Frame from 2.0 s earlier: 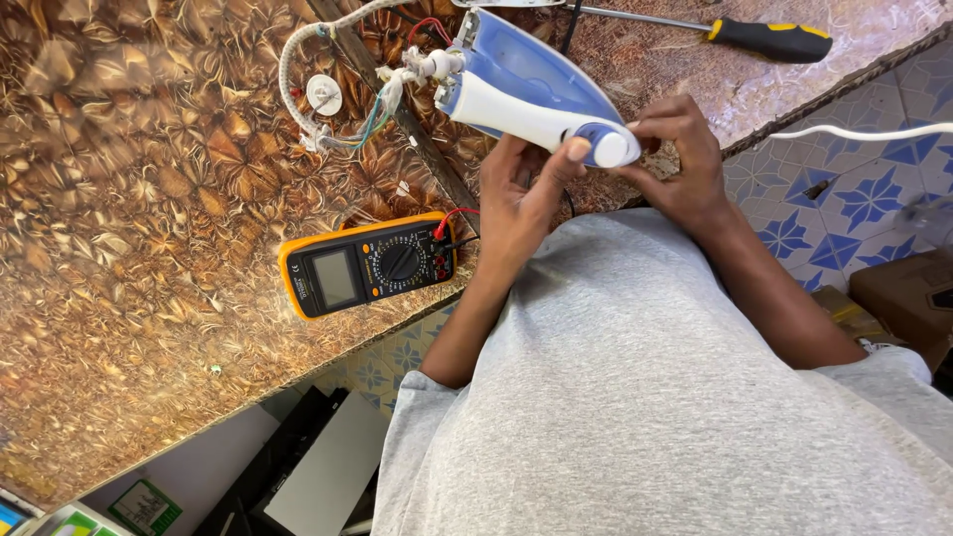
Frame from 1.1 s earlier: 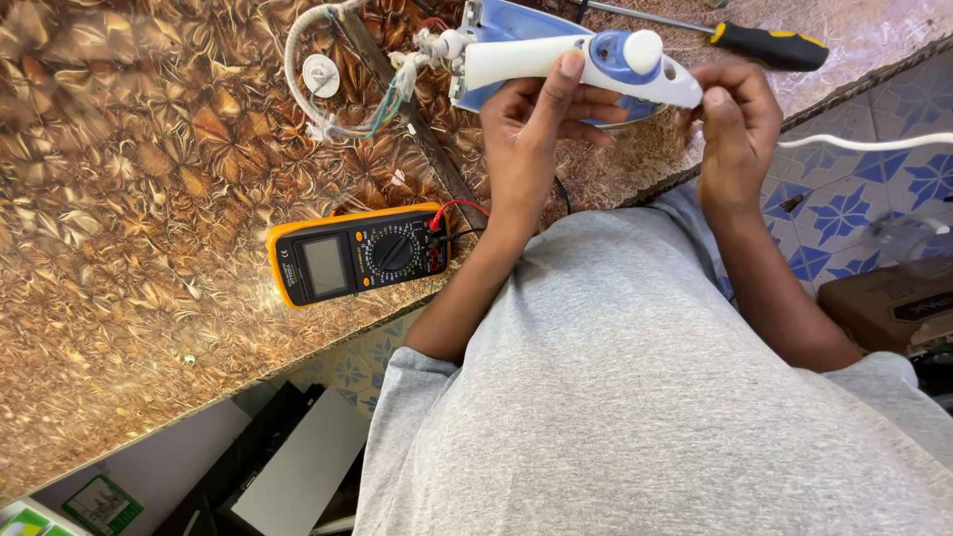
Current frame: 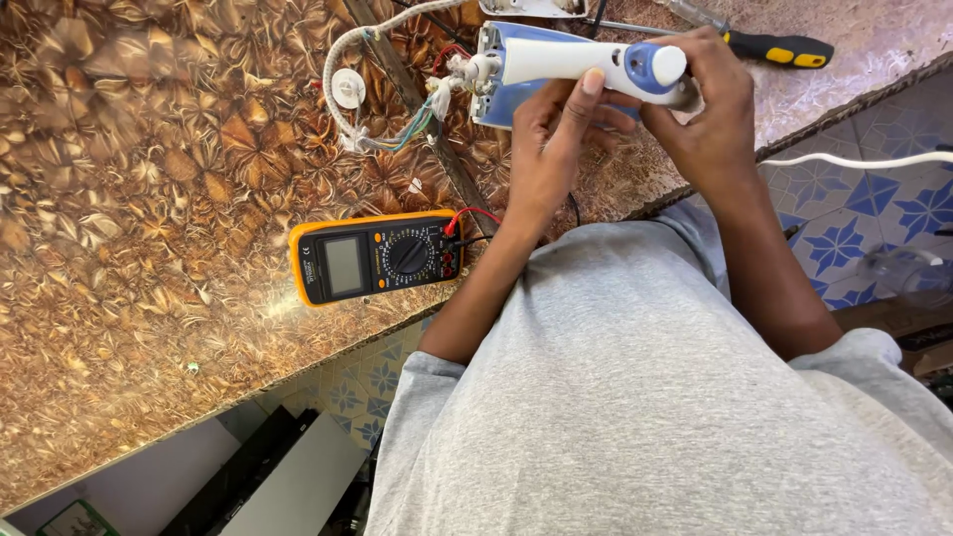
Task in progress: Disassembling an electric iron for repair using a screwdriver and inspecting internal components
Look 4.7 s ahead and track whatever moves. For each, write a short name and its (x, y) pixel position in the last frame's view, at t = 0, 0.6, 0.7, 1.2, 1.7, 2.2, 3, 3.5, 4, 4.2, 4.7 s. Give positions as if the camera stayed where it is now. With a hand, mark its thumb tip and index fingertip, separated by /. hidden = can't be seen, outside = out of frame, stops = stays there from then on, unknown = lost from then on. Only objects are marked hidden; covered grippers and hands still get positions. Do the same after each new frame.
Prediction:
white iron handle cover: (593, 65) (560, 128) (514, 130) (496, 145) (485, 145) (543, 121) (550, 105) (551, 109) (549, 107) stops
small clear tester screwdriver: (694, 13) (694, 13) (694, 13) (694, 13) (694, 13) (694, 13) (711, 3) (742, 97) (727, 89) (718, 91) (711, 82)
left hand: (595, 83)/(617, 78) (614, 131)/(607, 69) (557, 117)/(575, 116) (530, 134)/(558, 157) (518, 132)/(548, 152) (589, 126)/(603, 84) (595, 109)/(608, 62) stops
right hand: (648, 89)/(649, 50) (613, 157)/(616, 102) (599, 214)/(596, 139) (662, 101)/(667, 93) (667, 93)/(677, 93) (671, 100)/(674, 91) (701, 5)/outside (757, 88)/(767, 83) (738, 77)/(754, 80) (718, 80)/(741, 84) (723, 69)/(743, 76)

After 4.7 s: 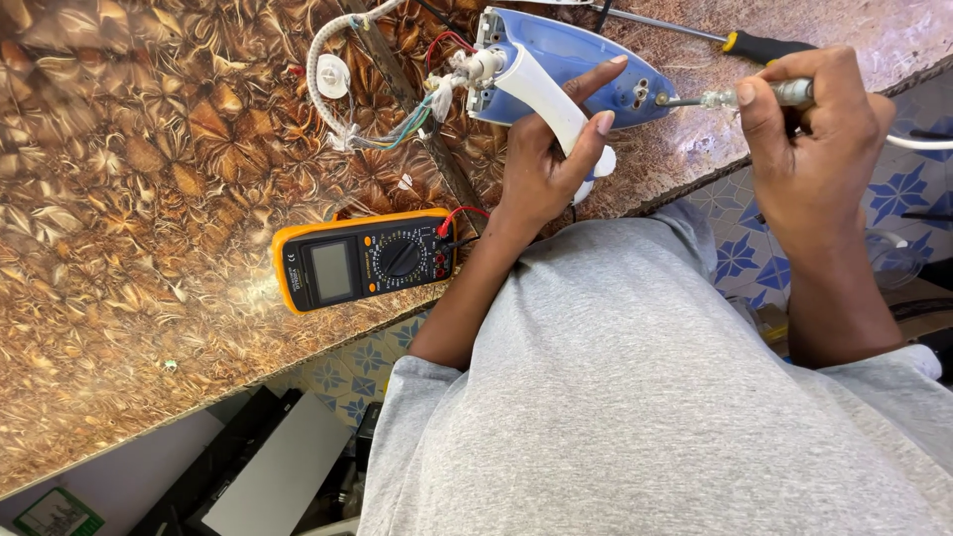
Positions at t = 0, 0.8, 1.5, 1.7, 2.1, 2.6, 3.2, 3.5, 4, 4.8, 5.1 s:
blue electric iron body: (569, 63) (582, 64) (586, 70) stops
small clear tester screwdriver: (739, 97) (668, 162) (726, 139) (763, 137) (762, 121) (760, 109) (751, 94) (723, 131) (674, 148) (762, 65) (725, 118)
left hand: (605, 120)/(618, 69) (619, 119)/(627, 61) (622, 118)/(627, 60) (621, 119)/(628, 63) (618, 119)/(627, 60) (621, 119)/(625, 61) (621, 123)/(628, 64) (620, 122)/(632, 96) (620, 122)/(627, 70) stops
right hand: (746, 76)/(765, 83) (655, 193)/(644, 176) (717, 142)/(697, 122) (753, 124)/(723, 127) (734, 109)/(709, 114) (726, 102)/(705, 113) (719, 95)/(700, 107) (697, 123)/(692, 129) (657, 167)/(661, 164) (723, 73)/(708, 108) (695, 113)/(693, 125)

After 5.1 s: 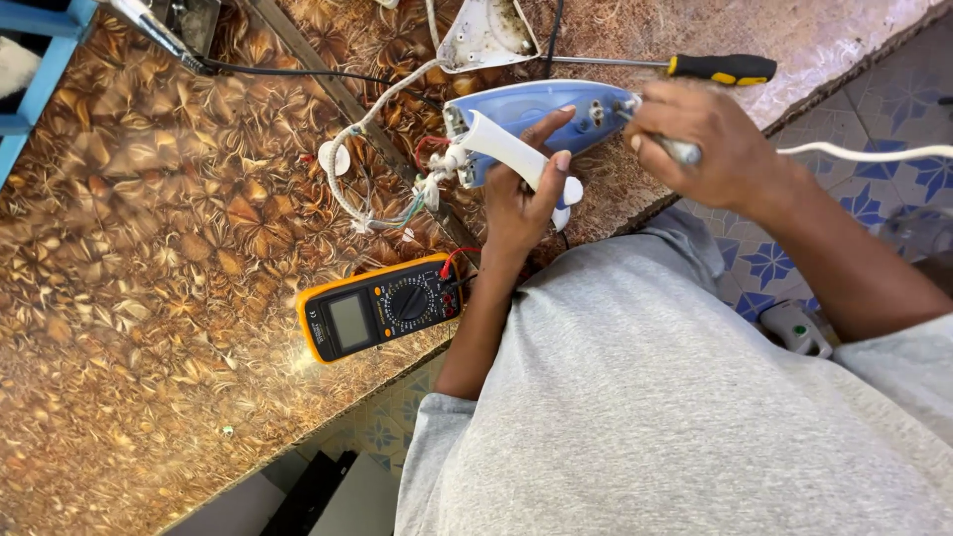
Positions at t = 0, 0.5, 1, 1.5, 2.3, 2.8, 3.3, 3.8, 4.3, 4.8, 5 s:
white iron handle cover: (521, 156) (520, 153) (523, 156) (543, 200) (556, 230) stops
blue electric iron body: (539, 119) (544, 119) (546, 119) (544, 124) (535, 119) (532, 115) (586, 170) (476, 147) (486, 136) stops
small clear tester screwdriver: (663, 137) (706, 111) (696, 107) (651, 66) (624, 78) (624, 78) (624, 78) (624, 78) (624, 78) (609, 80) (661, 93)
left hand: (565, 154)/(568, 116) (563, 149)/(572, 114) (568, 150)/(575, 113) (577, 229)/(552, 228) (508, 163)/(453, 155) (507, 112)/(466, 124) (638, 213)/(634, 232) (419, 205)/(377, 194) (432, 156)/(379, 158) stops
right hand: (637, 137)/(641, 147) (677, 101)/(672, 97) (665, 90)/(673, 101) (634, 94)/(656, 65) (621, 114)/(609, 99) (625, 110)/(610, 93) (615, 107)/(580, 95) (591, 129)/(568, 139) (618, 131)/(621, 119) (613, 90)/(624, 83) (650, 105)/(662, 70)

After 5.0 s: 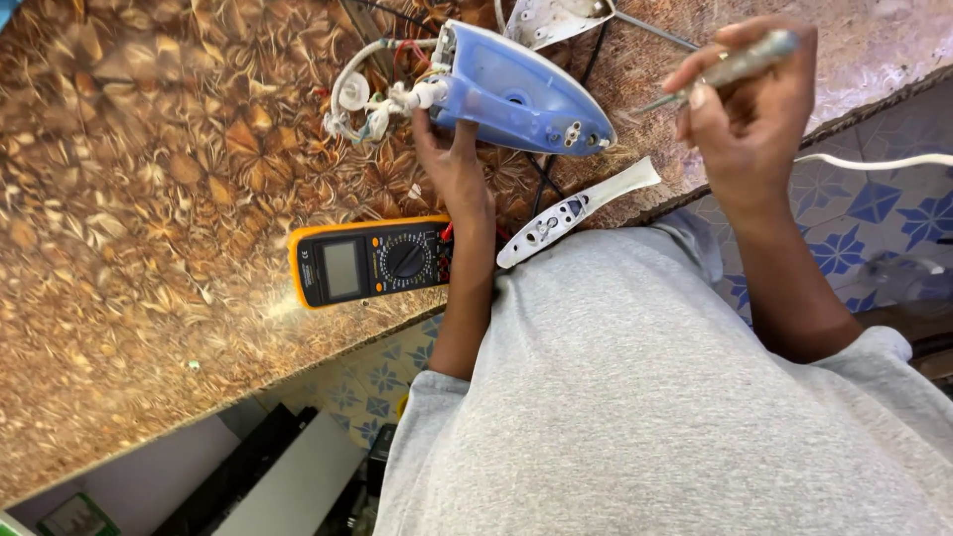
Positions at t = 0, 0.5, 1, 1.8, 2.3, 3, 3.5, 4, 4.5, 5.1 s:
small clear tester screwdriver: (722, 74) (666, 140) (668, 141) (655, 143) (638, 175) (686, 77) (641, 113) stops
black and yellow screwdriver: (673, 39) (673, 39) (673, 39) (673, 39) (673, 39) (673, 39) (708, 74) (793, 40) (652, 204) (590, 202)
left hand: (463, 107)/(410, 104) (466, 112)/(416, 106) (465, 117)/(418, 110) (471, 115)/(424, 108) (472, 114)/(424, 109) (474, 112)/(421, 102) (452, 161)/(416, 126) (478, 131)/(500, 86) (467, 48)/(492, 103) (470, 47)/(494, 100)
right hand: (705, 88)/(730, 49) (649, 142)/(669, 133) (657, 153)/(667, 143) (639, 147)/(648, 139) (625, 181)/(618, 185) (663, 96)/(675, 71) (705, 94)/(743, 41) (871, 37)/(863, 54) (776, 102)/(845, 44) (748, 87)/(813, 65)

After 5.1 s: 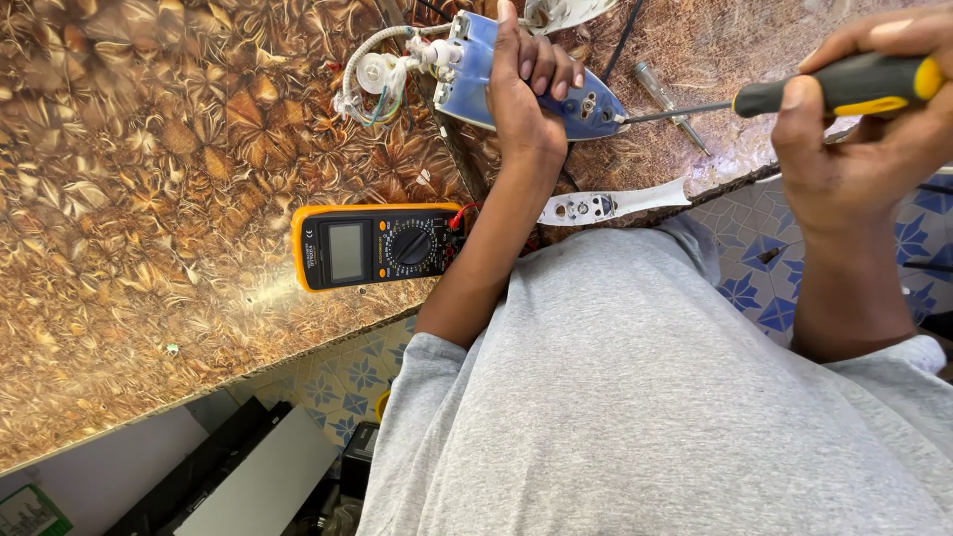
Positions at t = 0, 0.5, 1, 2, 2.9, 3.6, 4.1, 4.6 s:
black and yellow screwdriver: (767, 100) (692, 100) (639, 145) (694, 232) (748, 262) (791, 88) (798, 61) (774, 85)
left hand: (508, 16)/(526, 74) (515, 19)/(530, 75) (511, 20)/(530, 69) (513, 15)/(518, 76) (513, 19)/(514, 82) (499, 20)/(504, 85) (528, 42)/(528, 106) (449, 6)/(483, 65)
right hand: (805, 66)/(879, 43) (732, 137)/(764, 87) (728, 120)/(796, 72) (738, 157)/(748, 75) (743, 148)/(709, 151) unknown

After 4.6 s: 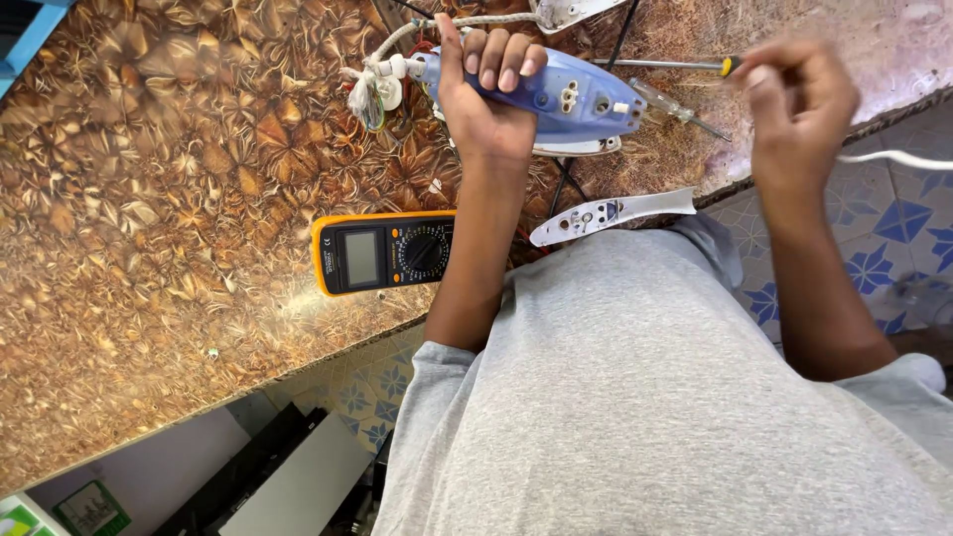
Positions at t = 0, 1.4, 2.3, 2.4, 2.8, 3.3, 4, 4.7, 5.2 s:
blue electric iron body: (536, 89) (521, 103) (509, 61) (504, 50) (522, 37) (457, 52) (449, 69) (434, 45) (490, 56)
black and yellow screwdriver: (730, 65) (718, 89) stops
left hand: (434, 19)/(470, 71) (472, 63)/(489, 117) (500, 101)/(455, 47) (542, 118)/(483, 47) (570, 93)/(528, 22) (429, 36)/(425, 10) (379, 58)/(386, 27) (424, 68)/(422, 28) (527, 106)/(465, 57)
right hand: (755, 71)/(740, 65) (602, 158)/(597, 131) (589, 124)/(603, 78) (602, 91)/(601, 85) (613, 8)/(580, 24) (674, 42)/(638, 67) (565, 89)/(558, 109) (435, 65)/outside (535, 41)/(545, 4)

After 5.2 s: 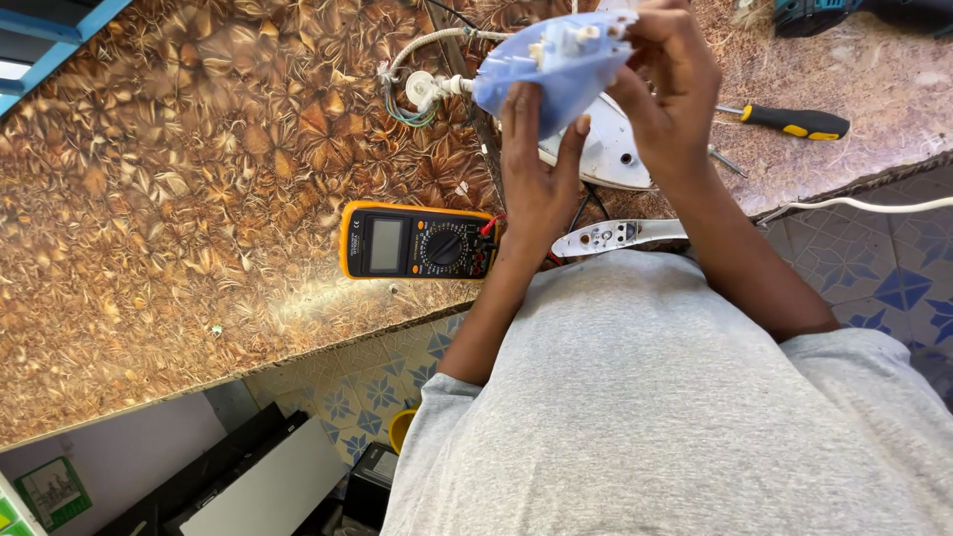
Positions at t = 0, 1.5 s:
blue electric iron body: (557, 74) (587, 113)
small clear tester screwdriver: (724, 159) (712, 115)
left hand: (582, 124)/(529, 75) (627, 168)/(610, 124)
right hand: (606, 64)/(616, 35) (715, 134)/(721, 122)

